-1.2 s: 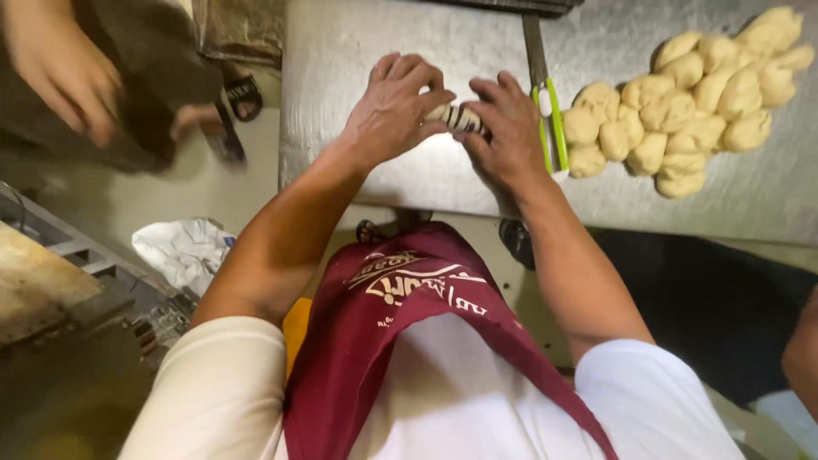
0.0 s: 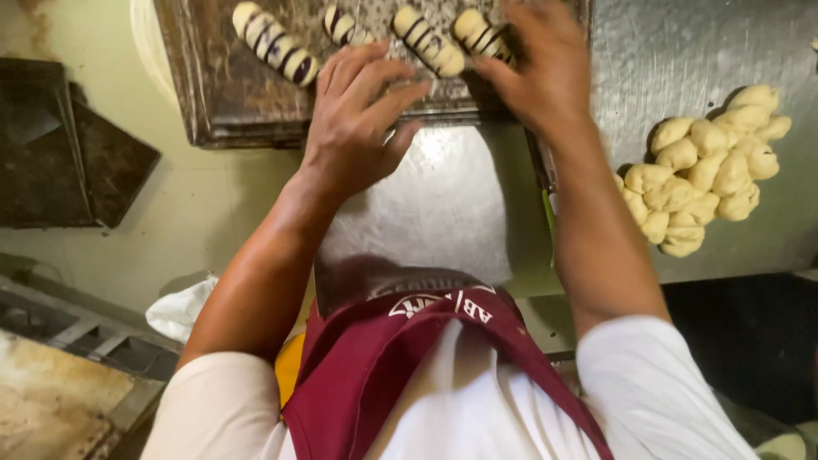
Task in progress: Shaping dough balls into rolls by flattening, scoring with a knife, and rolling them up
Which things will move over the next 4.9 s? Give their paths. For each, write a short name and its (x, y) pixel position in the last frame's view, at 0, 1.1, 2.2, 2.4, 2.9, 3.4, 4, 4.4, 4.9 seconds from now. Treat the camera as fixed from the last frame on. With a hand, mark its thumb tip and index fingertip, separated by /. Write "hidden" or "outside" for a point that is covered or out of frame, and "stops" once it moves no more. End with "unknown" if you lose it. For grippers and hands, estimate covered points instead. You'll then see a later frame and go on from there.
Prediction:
striped dough roll: (483, 37) (499, 53) stops
dough piece with dark filling: hidden (670, 180) (460, 228) (465, 220) (472, 239) (465, 234) stops
green-handled utility knife: (546, 194) (546, 194) (546, 194) (558, 201) (529, 261) (474, 278) (478, 267) (486, 262) (521, 264)
left hand: (412, 110)/(419, 84) (483, 239)/(482, 214) (481, 300)/(487, 254) (496, 279)/(484, 224) (454, 267)/(444, 226) (440, 276)/(447, 241) (457, 272)/(459, 227) (463, 275)/(468, 232) (473, 272)/(476, 230)
right hand: (491, 56)/(505, 2) (664, 191)/(666, 172) unknown

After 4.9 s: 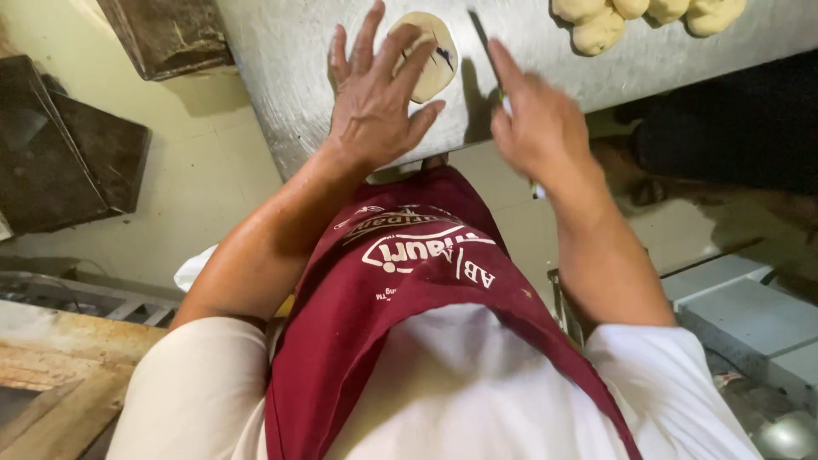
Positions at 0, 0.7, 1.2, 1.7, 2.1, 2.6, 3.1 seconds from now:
dough piece with dark filling: (423, 56) (430, 70) (442, 95) (441, 97) (433, 69) (450, 98) (443, 82)
green-handled utility knife: (498, 79) outside stops
left hand: (442, 103)/(432, 44) (445, 78)/(422, 51) (453, 114)/(434, 65) (454, 118)/(434, 63) (444, 85)/(431, 66) (436, 115)/(429, 82) (403, 104)/(359, 30)
right hand: (502, 107)/(499, 39) (426, 40)/(423, 39) (465, 115)/(446, 74) (453, 108)/(447, 72) (444, 86)/(439, 59) (461, 106)/(453, 72) (463, 83)/(444, 67)

